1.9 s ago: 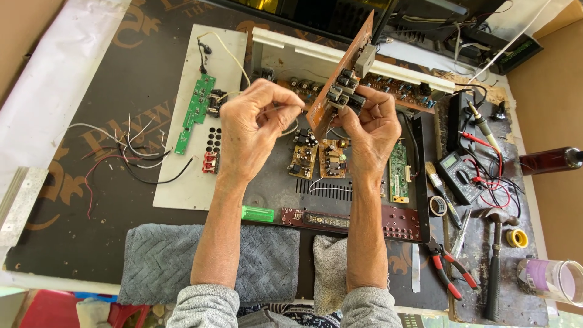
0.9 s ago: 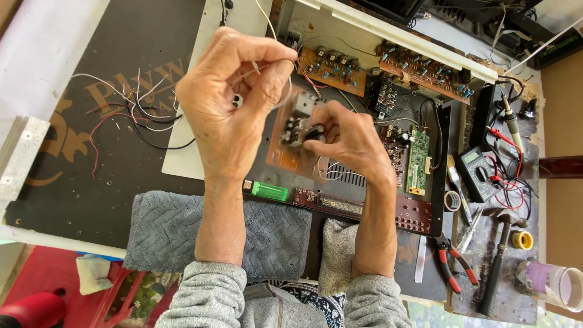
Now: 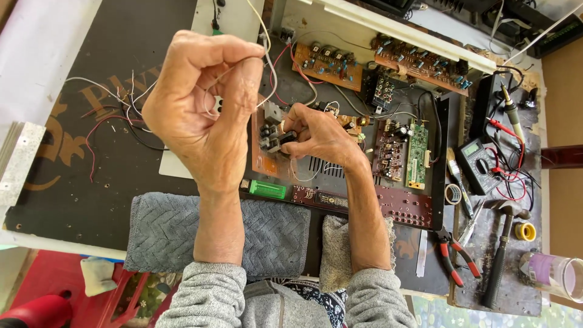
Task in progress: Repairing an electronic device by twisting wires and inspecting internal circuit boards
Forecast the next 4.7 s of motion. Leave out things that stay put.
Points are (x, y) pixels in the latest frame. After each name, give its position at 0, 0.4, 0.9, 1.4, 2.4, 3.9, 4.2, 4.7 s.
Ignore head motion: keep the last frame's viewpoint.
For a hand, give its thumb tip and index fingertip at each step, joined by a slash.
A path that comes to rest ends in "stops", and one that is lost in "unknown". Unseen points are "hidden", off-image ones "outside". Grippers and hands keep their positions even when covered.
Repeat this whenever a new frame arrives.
brown circuit board with jacks: (273, 138) (271, 150) (256, 137) stops
thin white wire: (230, 73) (238, 67) (284, 79) (325, 109) (333, 103) (331, 97) (339, 93) (329, 92)
left hand: (249, 50)/(253, 59) (253, 53)/(260, 57) (309, 71)/(311, 82) (361, 115)/(358, 112) (348, 99)/(349, 105) (344, 93)/(342, 99) (344, 89)/(347, 99) (344, 90)/(343, 96)
right hand: (290, 148)/(290, 134) (283, 154)/(282, 140) (286, 129)/(297, 137) (357, 117)/(369, 113) (359, 94)/(358, 95) (353, 93)/(353, 92) (359, 97)/(356, 97) (360, 93)/(367, 80)

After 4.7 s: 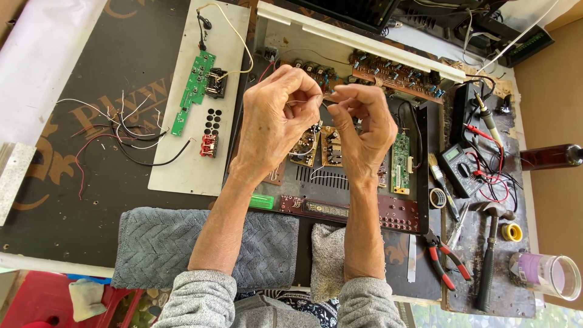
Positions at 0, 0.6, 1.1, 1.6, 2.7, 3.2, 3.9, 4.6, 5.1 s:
thin white wire: (305, 101) (304, 108) (308, 111) (308, 107) (306, 102) (312, 108) (309, 108) (327, 104) (336, 103)
left hand: (318, 98)/(317, 104) (324, 105)/(322, 107) (329, 107)/(327, 111) (323, 103)/(323, 109) (322, 98)/(322, 104) (326, 105)/(325, 111) (331, 99)/(331, 105) (324, 103)/(329, 106) (331, 103)/(334, 109)
right hand: (333, 101)/(339, 88) (328, 101)/(334, 99) (337, 101)/(337, 102) (367, 98)/(354, 107) (355, 98)/(359, 96) (341, 99)/(336, 101) (358, 97)/(358, 95) (347, 105)/(352, 103) (358, 105)/(357, 102)

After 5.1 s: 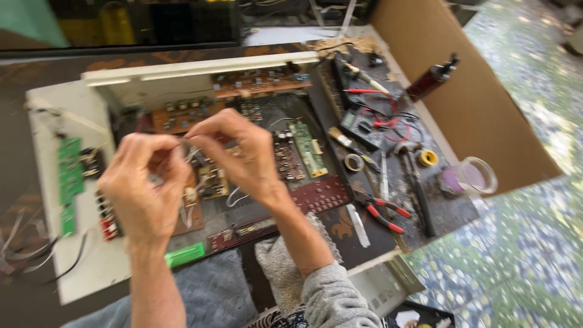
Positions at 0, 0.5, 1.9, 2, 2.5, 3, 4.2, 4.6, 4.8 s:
thin white wire: (173, 146) (170, 156) (171, 152) (169, 153) (162, 152) hidden (156, 165) (181, 158) (181, 158)
left hand: (174, 146)/(178, 151) (177, 144)/(179, 150) (178, 142)/(179, 145) (178, 142)/(179, 147) (173, 147)/(175, 150) (183, 153)/(188, 152) (186, 153)/(180, 154) (188, 159)/(187, 158) (188, 157)/(186, 156)
right hand: (193, 138)/(190, 136) (197, 135)/(199, 135) (191, 137)/(194, 139) (190, 139)/(198, 138) (186, 149)/(195, 145) (195, 155)/(197, 151) (186, 168)/(181, 151) (192, 163)/(186, 156) (195, 155)/(187, 153)

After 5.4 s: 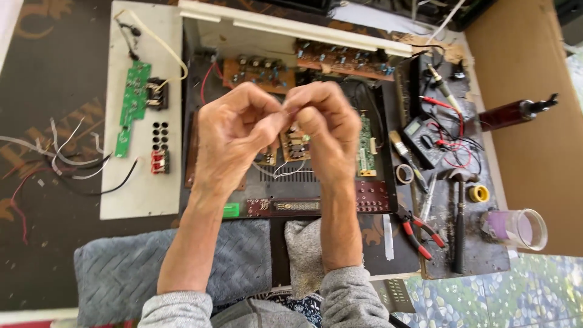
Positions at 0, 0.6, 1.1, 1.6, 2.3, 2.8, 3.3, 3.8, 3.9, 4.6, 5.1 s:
thin white wire: (281, 111) (272, 107) (252, 121) (268, 114) (268, 112) (289, 106) (288, 103) (284, 119) (285, 121) (264, 120) (264, 121)
left hand: (287, 118)/(280, 122) (271, 111)/(267, 117) (269, 110)/(272, 113) (273, 111)/(275, 120) (269, 109)/(273, 116) (278, 106)/(291, 107) (279, 104)/(288, 110) (271, 114)/(284, 121) (275, 115)/(285, 125) (277, 112)/(276, 108) (278, 114)/(277, 113)
right hand: (302, 111)/(293, 107) (290, 108)/(295, 106) (280, 108)/(283, 105) (279, 107)/(284, 106) (286, 102)/(286, 104) (286, 109)/(290, 110) (287, 107)/(291, 107) (281, 123)/(284, 120) (281, 126)/(283, 122) (289, 111)/(296, 110) (291, 105)/(287, 107)

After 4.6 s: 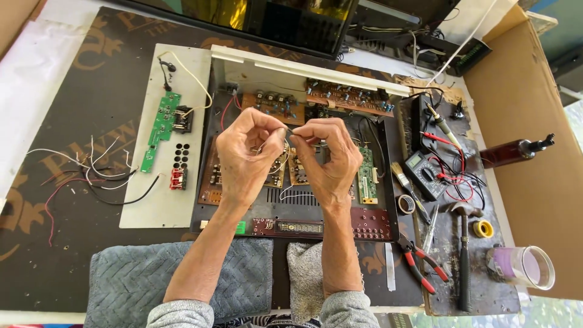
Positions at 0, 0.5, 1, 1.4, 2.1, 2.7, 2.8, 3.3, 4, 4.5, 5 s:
thin white wire: (271, 138) (271, 139) (273, 142) (266, 137) (271, 145) (284, 128) (281, 126) (266, 145) stops
left hand: (283, 133)/(283, 129) (284, 134)/(283, 134) (285, 138)/(287, 139) (282, 130)/(278, 130) (283, 133)/(279, 135) (283, 131)/(281, 131) (281, 130)/(281, 132) (285, 136)/(285, 137) (290, 135)/(289, 139) (288, 133)/(286, 137) (291, 135)/(291, 137)
right hand: (293, 131)/(299, 131) (295, 127)/(291, 128) (299, 131)/(295, 133) (296, 134)/(293, 128) (298, 132)/(298, 132) (306, 128)/(306, 126) (299, 129)/(301, 129) (291, 130)/(293, 128) (299, 133)/(297, 135) stops

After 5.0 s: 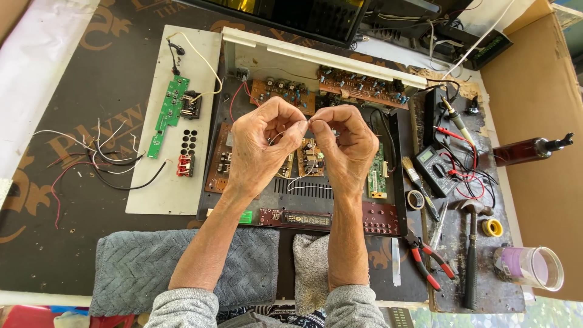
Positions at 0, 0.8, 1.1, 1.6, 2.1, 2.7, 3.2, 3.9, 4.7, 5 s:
thin white wire: (284, 132) (288, 133) (303, 117) (292, 130) (289, 134) (284, 135) (301, 128) (304, 121) stops
left hand: (308, 123)/(307, 126) (306, 121)/(307, 126) (299, 116)/(301, 118) (299, 119)/(305, 122) (297, 121)/(304, 125) (298, 121)/(301, 126) (300, 133)/(300, 130) (300, 123)/(301, 122) (292, 129)/(294, 130) (300, 127)/(298, 129)

